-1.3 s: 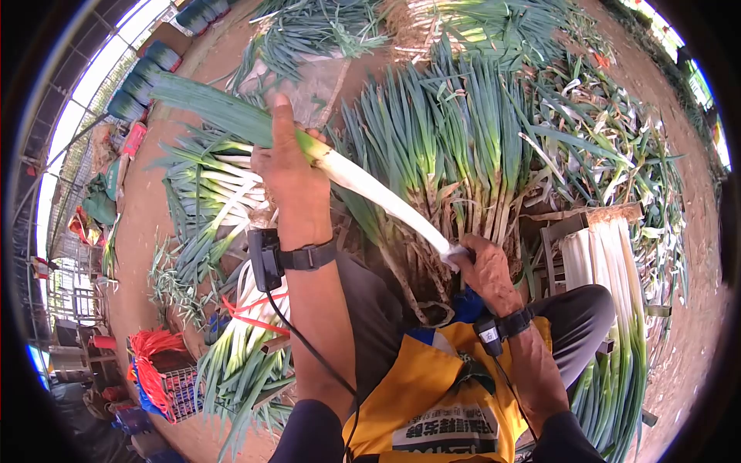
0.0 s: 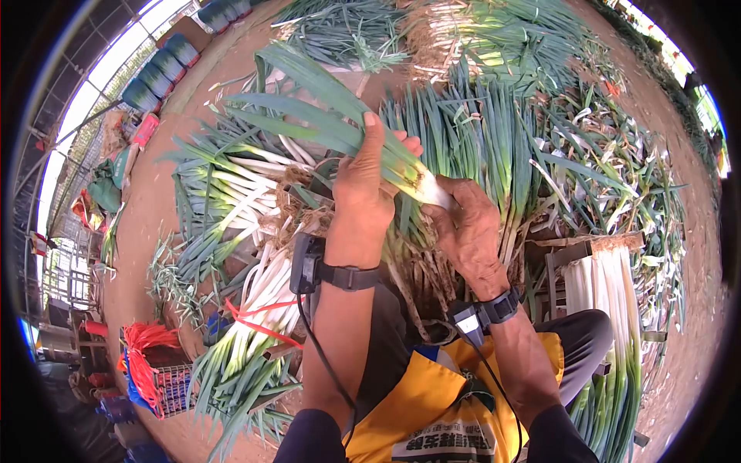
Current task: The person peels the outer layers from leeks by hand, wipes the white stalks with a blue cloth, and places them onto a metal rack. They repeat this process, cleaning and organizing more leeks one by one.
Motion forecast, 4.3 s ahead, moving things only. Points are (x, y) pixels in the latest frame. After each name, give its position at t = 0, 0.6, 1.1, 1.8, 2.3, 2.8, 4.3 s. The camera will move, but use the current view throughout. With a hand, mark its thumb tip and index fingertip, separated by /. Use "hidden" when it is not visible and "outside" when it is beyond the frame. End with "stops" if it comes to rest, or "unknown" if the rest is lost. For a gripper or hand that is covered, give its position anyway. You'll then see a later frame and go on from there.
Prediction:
leek with white stalk and green leaves: (405, 171) (419, 183) (429, 188) (393, 181) (380, 178) (396, 181) (440, 185)
left hand: (371, 115)/(390, 132) (393, 121)/(408, 135) (398, 122)/(425, 136) (313, 121)/(357, 128) (314, 124)/(341, 138) (353, 126)/(373, 143) (421, 133)/(438, 135)
right hand: (434, 209)/(441, 181) (452, 204)/(451, 190) (473, 205)/(470, 199) (470, 305)/(480, 294) (469, 269)/(476, 247) (460, 241)/(459, 232) (457, 208)/(461, 206)

